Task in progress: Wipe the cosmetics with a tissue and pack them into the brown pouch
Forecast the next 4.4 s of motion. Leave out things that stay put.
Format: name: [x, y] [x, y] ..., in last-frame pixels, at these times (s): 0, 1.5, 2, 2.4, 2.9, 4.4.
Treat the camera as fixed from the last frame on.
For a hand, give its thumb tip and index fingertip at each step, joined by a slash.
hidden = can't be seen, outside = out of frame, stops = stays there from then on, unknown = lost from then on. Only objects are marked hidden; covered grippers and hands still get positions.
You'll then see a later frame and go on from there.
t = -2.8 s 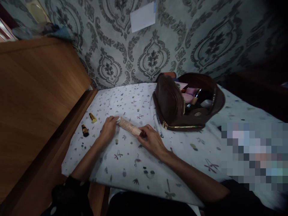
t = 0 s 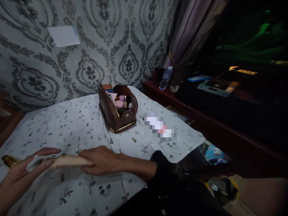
beige cosmetic tube: [74, 161] [90, 148] [89, 148] [91, 148] [94, 145] [91, 154]
white tissue: [40, 160] [74, 145] [72, 147] [72, 149] [76, 143] [70, 145]
left hand: [50, 152]/[55, 150] [76, 146]/[81, 140] [76, 144]/[77, 147] [74, 146]/[74, 147] [79, 150]/[80, 140] [69, 145]/[70, 142]
right hand: [80, 175]/[80, 162] [90, 152]/[91, 143] [91, 151]/[91, 142] [91, 151]/[92, 141] [91, 149]/[94, 142] [84, 152]/[87, 154]

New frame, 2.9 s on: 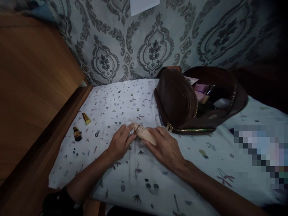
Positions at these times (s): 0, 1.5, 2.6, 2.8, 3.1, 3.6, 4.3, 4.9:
beige cosmetic tube: [147, 136] [146, 146] [152, 133] [152, 133] [153, 135] [147, 146] [150, 138] [149, 138]
white tissue: [131, 126] [126, 126] [159, 164] [161, 166] [161, 162] [130, 133] [163, 165] [151, 151]
left hand: [133, 134]/[135, 125] [125, 125]/[126, 123] [153, 165]/[164, 165] [155, 168]/[166, 168] [152, 163]/[165, 162] [128, 132]/[132, 129] [155, 166]/[166, 165] [146, 151]/[157, 150]
right hand: [144, 139]/[146, 132] [141, 141]/[140, 142] [154, 127]/[150, 135] [156, 126]/[151, 132] [153, 128]/[150, 133] [144, 137]/[140, 139] [152, 129]/[146, 131] [150, 132]/[145, 134]

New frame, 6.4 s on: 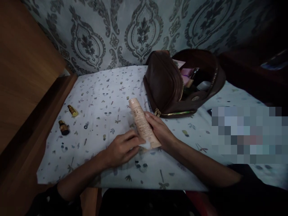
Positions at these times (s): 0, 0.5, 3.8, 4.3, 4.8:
beige cosmetic tube: [144, 125] [140, 130] [202, 71] [201, 71] [196, 73]
white tissue: [145, 145] [135, 136] hidden hidden hidden
left hand: [139, 145]/[147, 144] [133, 136]/[139, 134] unknown
right hand: [142, 113]/[138, 115] [137, 119]/[134, 126] [195, 77]/[185, 78] [197, 74]/[183, 75] [195, 73]/[181, 71]

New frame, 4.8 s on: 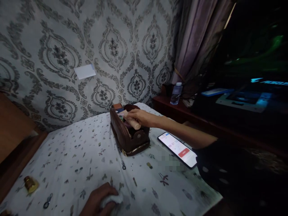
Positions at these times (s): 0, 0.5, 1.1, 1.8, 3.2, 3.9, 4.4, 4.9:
white tissue: hidden [109, 194] [65, 170] [60, 176] [102, 176] [94, 173] [91, 170] [99, 172]
small shiny gold bottle: [31, 184] [31, 184] [31, 184] [66, 164] [99, 173] [103, 174] [102, 173] [102, 170]
right hand: [132, 120]/[125, 120] [115, 158]/[104, 156] [94, 173]/[92, 172] [97, 173]/[93, 163] [106, 177]/[106, 176] [106, 176]/[106, 176] [106, 176]/[104, 173] [106, 176]/[106, 175]

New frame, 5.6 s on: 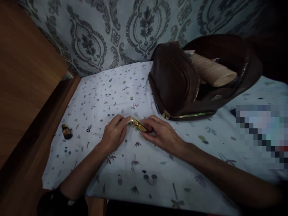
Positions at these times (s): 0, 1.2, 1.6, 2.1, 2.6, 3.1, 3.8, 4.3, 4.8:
white tissue: [129, 121] [136, 124] [133, 122] [124, 120] [123, 123] [127, 121] [121, 121] [122, 132] [130, 140]
small shiny gold bottle: [139, 125] [135, 123] [138, 121] [138, 121] [135, 122] [137, 128] [132, 132] [129, 132] [133, 125]
left hand: [125, 124]/[132, 117] [131, 129]/[138, 122] [128, 126]/[135, 120] [124, 121]/[128, 112] [126, 119]/[129, 111] [127, 125]/[133, 117] [125, 118]/[130, 119] [117, 115]/[129, 116] [137, 131]/[137, 131]
right hand: [143, 131]/[139, 125] [140, 125]/[141, 126] [142, 121]/[140, 122] [144, 120]/[140, 120] [141, 125]/[138, 122] [139, 130]/[136, 128] [135, 135]/[134, 141] [131, 141]/[130, 142] [134, 136]/[138, 136]

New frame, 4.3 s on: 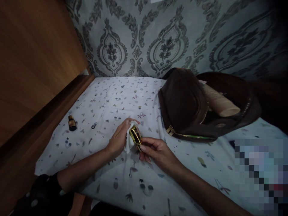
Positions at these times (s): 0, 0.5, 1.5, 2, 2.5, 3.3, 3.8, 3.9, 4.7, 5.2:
white tissue: [130, 136] [137, 145] [134, 135] [132, 139] [133, 143] [136, 151] [142, 155] [141, 157] [171, 160] hidden
small shiny gold bottle: [136, 137] [142, 131] [149, 133] [146, 132] [144, 145] [139, 142] [141, 142] [141, 143] [177, 151] outside
left hand: [130, 119]/[138, 123] [146, 138]/[144, 138] [141, 137]/[137, 139] [137, 128]/[138, 131] [140, 134]/[137, 139] [141, 132]/[142, 134] [145, 132]/[143, 140] [143, 132]/[142, 141] [179, 136]/[165, 147] [201, 121]/[212, 110]
right hand: [138, 146]/[134, 147] [141, 142]/[143, 143] [154, 130]/[152, 128] [148, 138]/[152, 135] [141, 149]/[143, 149] [140, 152]/[139, 149] [143, 151]/[147, 149] [142, 154]/[146, 150] [168, 173]/[180, 164] outside

